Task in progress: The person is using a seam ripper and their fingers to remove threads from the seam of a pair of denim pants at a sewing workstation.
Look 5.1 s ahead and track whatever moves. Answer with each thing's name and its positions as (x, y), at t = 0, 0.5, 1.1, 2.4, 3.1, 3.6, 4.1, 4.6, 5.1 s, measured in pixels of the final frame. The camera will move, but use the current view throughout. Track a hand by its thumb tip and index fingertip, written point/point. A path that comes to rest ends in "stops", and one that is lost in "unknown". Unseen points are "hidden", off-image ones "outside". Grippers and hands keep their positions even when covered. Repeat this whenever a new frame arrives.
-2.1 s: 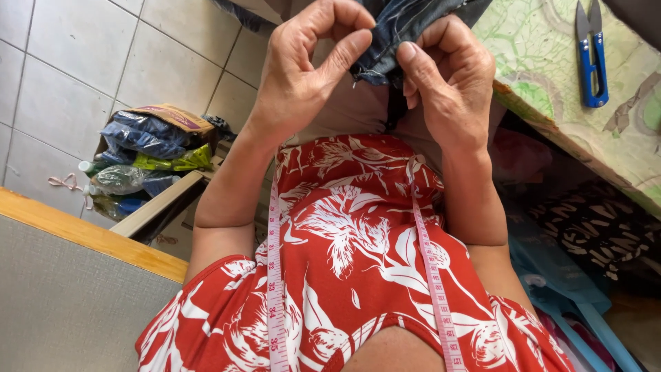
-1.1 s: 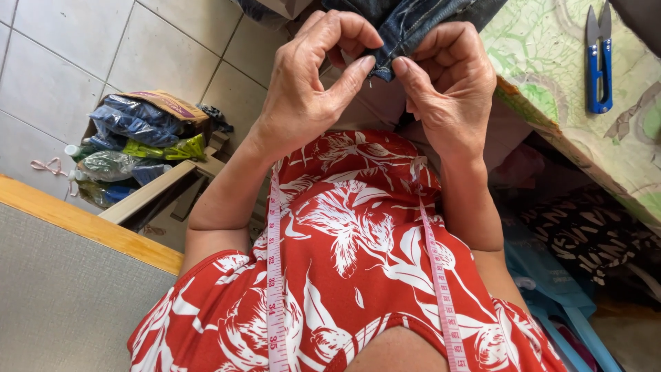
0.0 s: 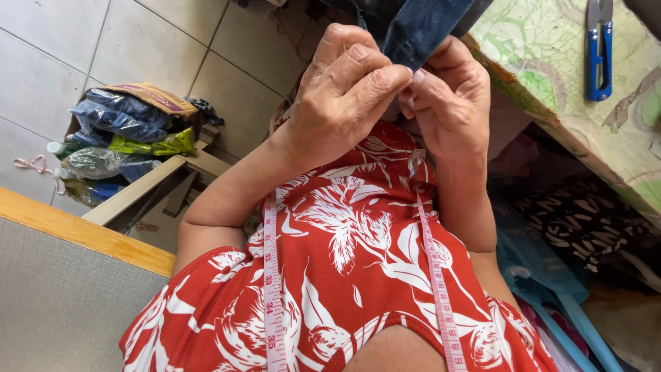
blue denim pants: (423, 25) (415, 29) (416, 24) (419, 25) (459, 23) (453, 20) (405, 13) (473, 29) (536, 46)
blue thread snips: (599, 49) (599, 49) (599, 49) (599, 49) (599, 49) (599, 49) (583, 50) (607, 27) hidden
left hand: (406, 77)/(405, 68) (402, 90)/(404, 83) (381, 67)/(384, 77) (365, 31)/(362, 32) (406, 8)/(436, 3) outside outside (439, 33)/(419, 9) (550, 97)/(558, 25)
right hand: (410, 72)/(416, 60) (420, 68)/(414, 57) (459, 83)/(469, 79) (474, 145)/(467, 146) (553, 213)/(523, 209) (644, 307)/(559, 281) (586, 54)/(624, 39) (646, 39)/(647, 15) (584, 46)/(601, 53)

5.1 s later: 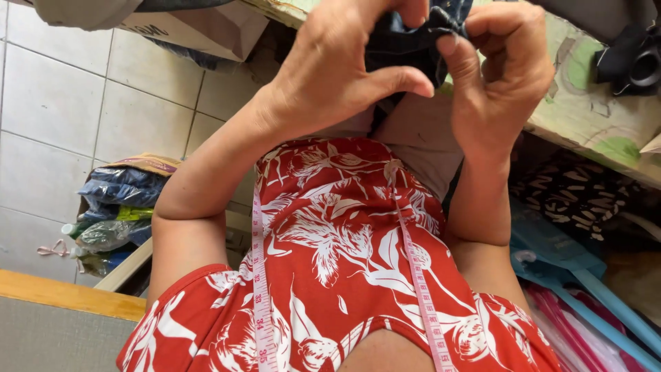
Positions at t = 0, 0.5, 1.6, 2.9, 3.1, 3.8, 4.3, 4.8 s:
blue denim pants: (413, 41) (410, 57) (414, 40) outside outside outside outside outside
left hand: (439, 79)/(418, 22) (423, 53)/(410, 27) (405, 45)/(398, 47) (436, 26)/(442, 38) (427, 52)/(436, 50) (464, 66)/(475, 65) (426, 76)/(440, 83) (410, 78)/(416, 86)
right hand: (450, 32)/(468, 34) (431, 49)/(447, 45) (412, 67)/(416, 25) (434, 45)/(434, 80) (431, 66)/(436, 53) (463, 72)/(472, 57) (462, 64)/(466, 57) (450, 65)/(449, 56)

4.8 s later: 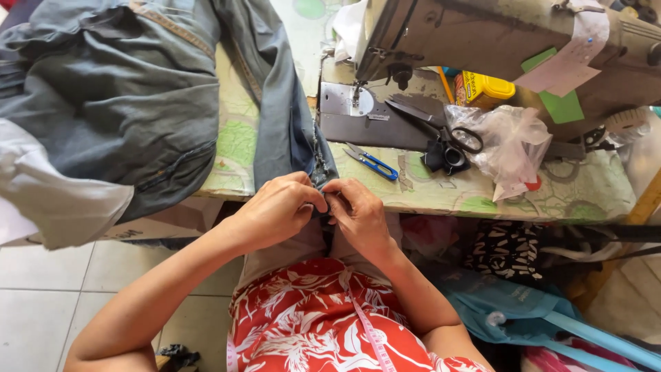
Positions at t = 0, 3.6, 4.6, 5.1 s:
blue denim pants: (165, 109) (190, 164) (183, 171) (208, 143)
left hand: (312, 207)/(319, 211) (310, 178)/(316, 161) (312, 177)/(313, 159) (310, 176)/(327, 174)

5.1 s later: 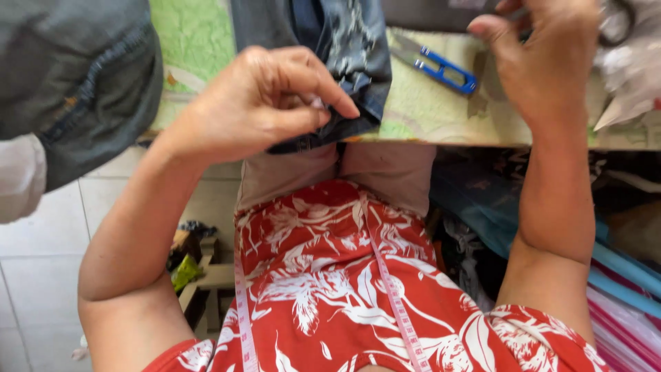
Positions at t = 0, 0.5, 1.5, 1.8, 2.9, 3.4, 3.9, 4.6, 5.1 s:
blue denim pants: (119, 67) outside (84, 80) (92, 107) (103, 124) (104, 125) stops
small metal seam-ripping blade: (467, 3) (467, 3) (379, 82) (343, 114) (331, 111) (330, 116) (332, 114) (334, 112) (337, 119)
left hand: (326, 116)/(355, 115) (323, 112)/(341, 84) (330, 120)/(354, 100) (330, 123)/(353, 101) (332, 125)/(355, 108) (329, 124)/(362, 108) (324, 124)/(364, 105) (334, 129)/(365, 107) (331, 128)/(367, 107)
right hand: (475, 20)/(498, 10) (474, 13)/outside (430, 74)/(432, 81) (367, 112)/(361, 110) (358, 110)/(348, 113) (357, 117)/(344, 112) (373, 105)/(363, 114) (359, 110)/(349, 114) (361, 121)/(349, 119)

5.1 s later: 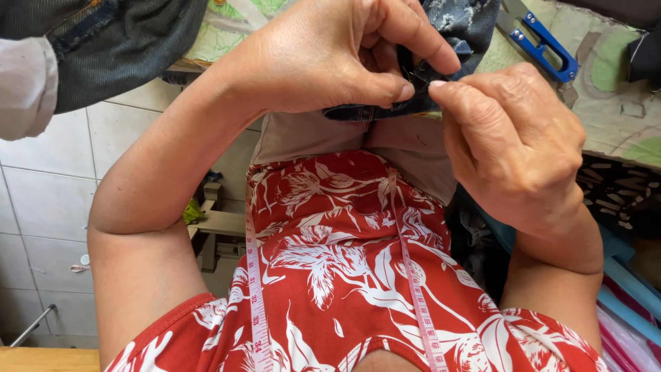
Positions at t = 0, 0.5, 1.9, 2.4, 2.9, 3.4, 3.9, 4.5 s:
blue denim pants: (134, 43) (135, 42) (134, 50) (133, 52) (134, 47) (129, 19) outside hidden
small metal seam-ripping blade: (423, 83) (441, 73) (417, 77) (416, 83) hidden hidden hidden hidden
left hand: (404, 93)/(456, 74) (401, 92)/(454, 74) (398, 93)/(460, 82) (394, 92)/(461, 85) (396, 93)/(458, 79) (416, 81)/(430, 60) (428, 96)/(470, 83) (421, 96)/(412, 113)
right hand: (448, 90)/(435, 85) (468, 70)/(455, 81) (440, 79)/(430, 83) (443, 84)/(431, 89) (479, 68)/(471, 80) outside (445, 89)/(459, 80) (409, 135)/(456, 143)

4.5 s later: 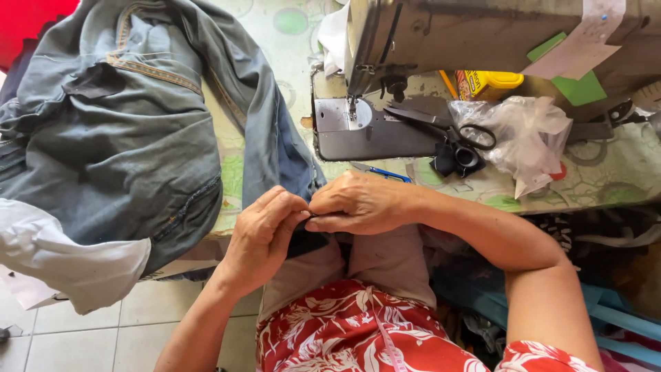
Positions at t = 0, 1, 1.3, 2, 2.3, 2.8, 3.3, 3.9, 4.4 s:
blue denim pants: (160, 134) (176, 130) (175, 121) (169, 135) (163, 137) (152, 148) (159, 161) (187, 159) (179, 136)
left hand: (305, 208)/(307, 216) (303, 241)/(295, 252) (298, 234)/(299, 247) (300, 224)/(302, 221) (299, 231)/(298, 230) (290, 259)/(300, 257) (316, 219)/(320, 220) (312, 221)/(323, 223) (323, 210)/(329, 213)
right hand: (307, 225)/(335, 224) (307, 254)/(331, 242) (310, 249)/(340, 237) (314, 222)/(310, 215) (314, 223)/(310, 219) (315, 242)/(306, 234) (331, 195)/(324, 190) (396, 143)/(392, 128) (412, 127)/(399, 113)

